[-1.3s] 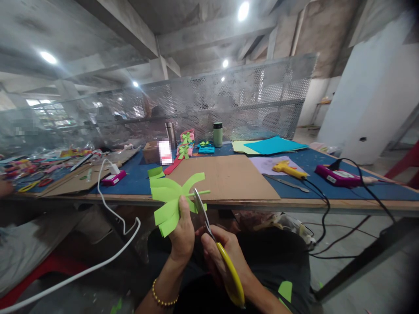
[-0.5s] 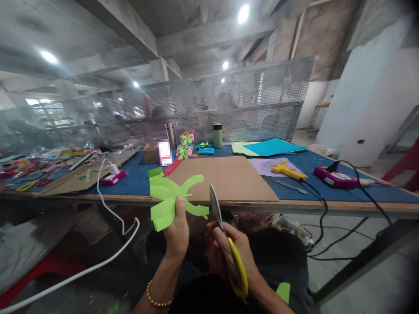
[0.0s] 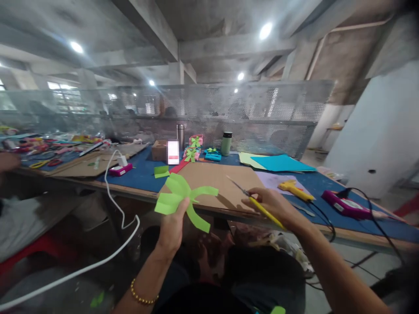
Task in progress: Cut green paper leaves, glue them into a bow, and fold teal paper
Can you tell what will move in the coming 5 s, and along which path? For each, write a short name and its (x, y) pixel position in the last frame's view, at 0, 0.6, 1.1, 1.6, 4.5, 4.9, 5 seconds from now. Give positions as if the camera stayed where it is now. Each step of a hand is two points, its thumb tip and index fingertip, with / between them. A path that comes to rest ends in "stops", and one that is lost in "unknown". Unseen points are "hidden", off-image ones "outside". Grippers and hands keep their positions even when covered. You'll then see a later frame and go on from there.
scissors with red and yellow handles: (252, 200) (243, 184) (260, 189) stops
green paper bow cutout: (183, 198) (185, 197) (189, 200) (202, 205) (211, 186) (214, 174) (214, 174)
stack of green paper bow cutouts: (182, 199) (184, 198) (188, 200) (203, 205) (211, 187) (214, 176) (214, 176)
left hand: (188, 196)/(181, 188) (190, 196)/(186, 188) (194, 200)/(194, 198) (186, 199)/(187, 189) (212, 179)/(208, 182) (217, 170)/(212, 171) (217, 170)/(211, 172)
right hand: (244, 197)/(246, 196) (236, 185)/(239, 191) (192, 200)/(193, 204) (210, 199)/(215, 206) (223, 180)/(224, 188) (214, 170)/(214, 173) (215, 172)/(217, 175)

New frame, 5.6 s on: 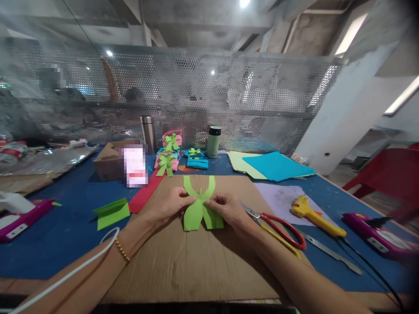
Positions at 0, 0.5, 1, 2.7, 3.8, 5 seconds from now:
scissors with red and yellow handles: (272, 226) (272, 226) (272, 226) (263, 224) (254, 208) (254, 208)
green paper bow cutout: (202, 208) (199, 205) (208, 193) (199, 219) (203, 216) (200, 215)
stack of green paper bow cutouts: (202, 208) (197, 207) (185, 199) (72, 230) (73, 239) (73, 239)
left hand: (200, 198)/(196, 202) (197, 195)/(192, 200) (186, 188)/(179, 194) (138, 223)/(142, 217) (214, 190)/(211, 194) (204, 190)/(198, 201)
right hand: (204, 201)/(210, 208) (201, 199)/(210, 210) (215, 186)/(219, 198) (272, 226)/(271, 230) (261, 172)/(258, 180) (208, 259)/(212, 271)

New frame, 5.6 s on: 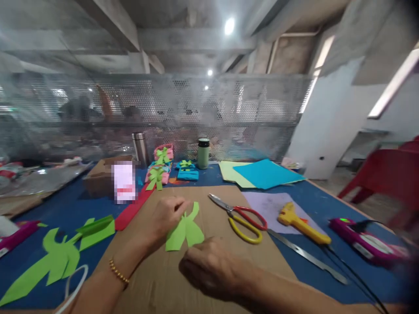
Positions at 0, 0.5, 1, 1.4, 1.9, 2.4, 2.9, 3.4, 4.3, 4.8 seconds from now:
yellow hot glue gun: (301, 223) (301, 223) (301, 223) (301, 223) (301, 223) (301, 223) (301, 223) (297, 220) (242, 193) (211, 208)
right hand: (191, 265)/(194, 269) (199, 267)/(198, 260) (198, 265)/(196, 262) (200, 261)/(204, 268) (199, 267)/(204, 275) (198, 261)/(205, 272) (204, 251)/(209, 261) (305, 226)/(312, 230) (247, 198)/(245, 208) (213, 214)/(216, 228)

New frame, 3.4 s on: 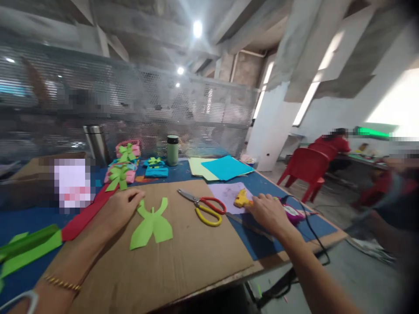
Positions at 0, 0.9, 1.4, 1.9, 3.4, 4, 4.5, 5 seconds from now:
yellow hot glue gun: (245, 201) (203, 182) (178, 200) (171, 204) stops
right hand: (249, 204)/(254, 206) (206, 185)/(206, 195) (179, 205)/(182, 217) (173, 209)/(176, 219) (173, 210)/(170, 215) stops

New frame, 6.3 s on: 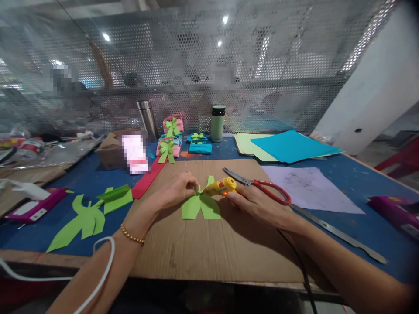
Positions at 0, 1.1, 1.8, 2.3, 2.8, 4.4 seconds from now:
left hand: (195, 192)/(198, 194) (195, 195)/(197, 196) (196, 194)/(196, 194) (196, 193)/(196, 192) (192, 206)/(177, 201) (192, 207)/(177, 201)
right hand: (228, 192)/(225, 200) (228, 192)/(224, 197) (229, 191)/(223, 193) (226, 192)/(222, 196) (226, 192)/(219, 194) (224, 191)/(218, 194)

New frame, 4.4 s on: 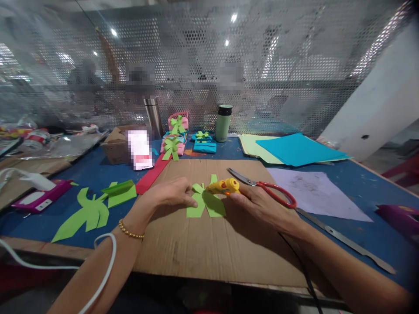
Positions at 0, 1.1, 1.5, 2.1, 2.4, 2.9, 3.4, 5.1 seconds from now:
yellow hot glue gun: (227, 187) (225, 186) (225, 187) (230, 183) (232, 180) (234, 181) (242, 175) (254, 170)
left hand: (196, 206)/(181, 199) (196, 205)/(182, 199) (196, 206)/(182, 199) (195, 204)/(182, 200) (189, 161)/(189, 168) (215, 178)/(212, 174) (213, 179)/(215, 174) (201, 176)/(195, 180)
right hand: (230, 192)/(223, 194) (230, 192)/(222, 195) (231, 193)/(224, 197) (235, 188)/(227, 191) (237, 185)/(232, 195) (239, 187)/(234, 196) (247, 181)/(245, 195) (260, 174)/(256, 190)

